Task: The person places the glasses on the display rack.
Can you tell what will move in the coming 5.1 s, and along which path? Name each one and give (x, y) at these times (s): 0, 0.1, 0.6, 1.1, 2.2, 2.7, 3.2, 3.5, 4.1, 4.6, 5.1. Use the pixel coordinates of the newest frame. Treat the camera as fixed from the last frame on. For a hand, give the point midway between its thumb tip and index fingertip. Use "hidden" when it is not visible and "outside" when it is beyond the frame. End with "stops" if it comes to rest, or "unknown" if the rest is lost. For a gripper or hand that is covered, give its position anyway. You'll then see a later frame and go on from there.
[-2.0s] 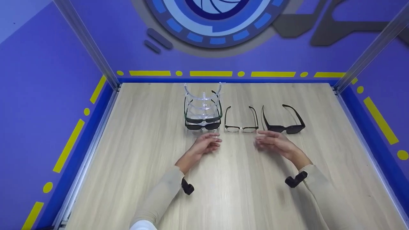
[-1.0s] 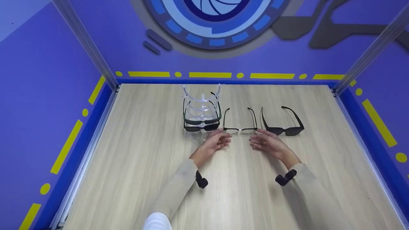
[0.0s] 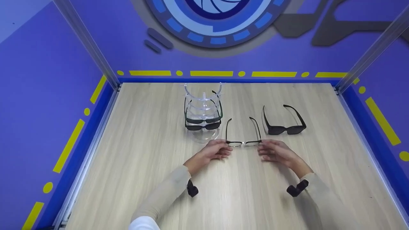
thin-framed clear eyeglasses: (243, 143) (244, 143) (244, 143) (245, 145) (250, 147) (253, 144) (254, 141) (253, 140) (249, 140) (244, 140) (240, 139)
left hand: (231, 147) (229, 145) (228, 136) (230, 138) (234, 140) (236, 137) (236, 134) (235, 133) (230, 133) (225, 133) (221, 132)
right hand: (263, 145) (265, 142) (264, 137) (264, 138) (270, 139) (273, 136) (276, 133) (275, 132) (272, 131) (266, 130) (262, 129)

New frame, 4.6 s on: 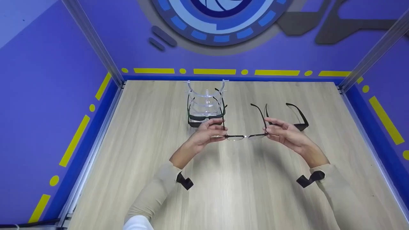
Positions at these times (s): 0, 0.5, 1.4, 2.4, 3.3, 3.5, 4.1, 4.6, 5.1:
thin-framed clear eyeglasses: (246, 137) (243, 135) (235, 136) (229, 138) (219, 128) (218, 126) (215, 122) (212, 117) (209, 111)
left hand: (227, 130) (224, 128) (216, 129) (209, 132) (198, 124) (197, 122) (196, 117) (194, 113) (191, 106)
right hand: (269, 127) (264, 126) (256, 125) (250, 126) (241, 118) (240, 116) (238, 113) (235, 110) (231, 104)

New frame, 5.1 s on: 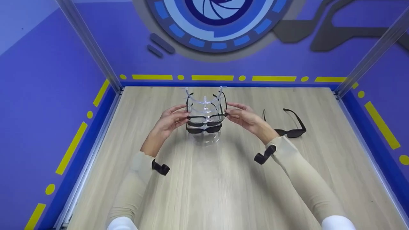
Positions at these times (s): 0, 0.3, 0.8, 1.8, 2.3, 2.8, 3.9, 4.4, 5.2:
left hand: (189, 113) (188, 110) (187, 110) (188, 109) (186, 110) (180, 117) (190, 136) (198, 140) (217, 145)
right hand: (229, 110) (227, 109) (227, 109) (226, 109) (227, 110) (235, 115) (249, 133) (258, 135) (285, 139)

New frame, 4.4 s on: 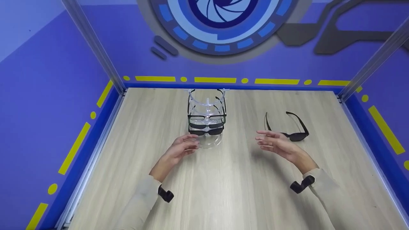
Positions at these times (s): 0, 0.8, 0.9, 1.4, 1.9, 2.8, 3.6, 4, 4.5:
left hand: (200, 142) (219, 148) (222, 148) (233, 150) (240, 151) (264, 145) (269, 137) stops
right hand: (260, 138) (288, 142) (291, 144) (306, 148) (312, 148) (323, 142) (317, 132) (314, 133) (311, 135)

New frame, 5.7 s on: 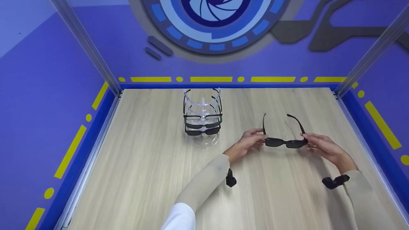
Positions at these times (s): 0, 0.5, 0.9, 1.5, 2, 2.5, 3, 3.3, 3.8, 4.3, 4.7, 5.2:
thick-framed black sunglasses: (285, 142) (287, 144) (289, 145) (291, 147) (291, 148) (292, 145) (287, 141) (283, 141) (276, 140) (269, 136) (263, 135) (254, 132)
left hand: (268, 136) (269, 139) (271, 141) (271, 139) (271, 139) (271, 135) (265, 129) (262, 130) (254, 129) (246, 125) (240, 123) (230, 120)
right hand: (304, 139) (305, 139) (310, 139) (311, 139) (312, 141) (316, 136) (314, 132) (311, 131) (304, 131) (298, 126) (292, 124) (283, 120)

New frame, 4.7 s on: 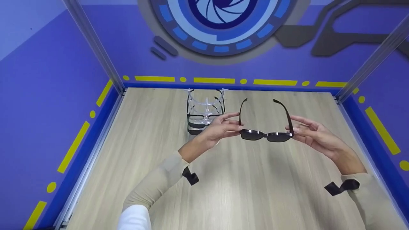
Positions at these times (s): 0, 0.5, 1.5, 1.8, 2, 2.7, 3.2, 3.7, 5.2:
thick-framed black sunglasses: (265, 135) (257, 132) (234, 118) (228, 115) (223, 113) (209, 107) stops
left hand: (242, 123) (233, 120) (210, 107) (204, 105) (199, 103) (187, 99) stops
right hand: (294, 126) (285, 121) (262, 108) (255, 105) (250, 103) (235, 98) (233, 97) (231, 99) (235, 103)

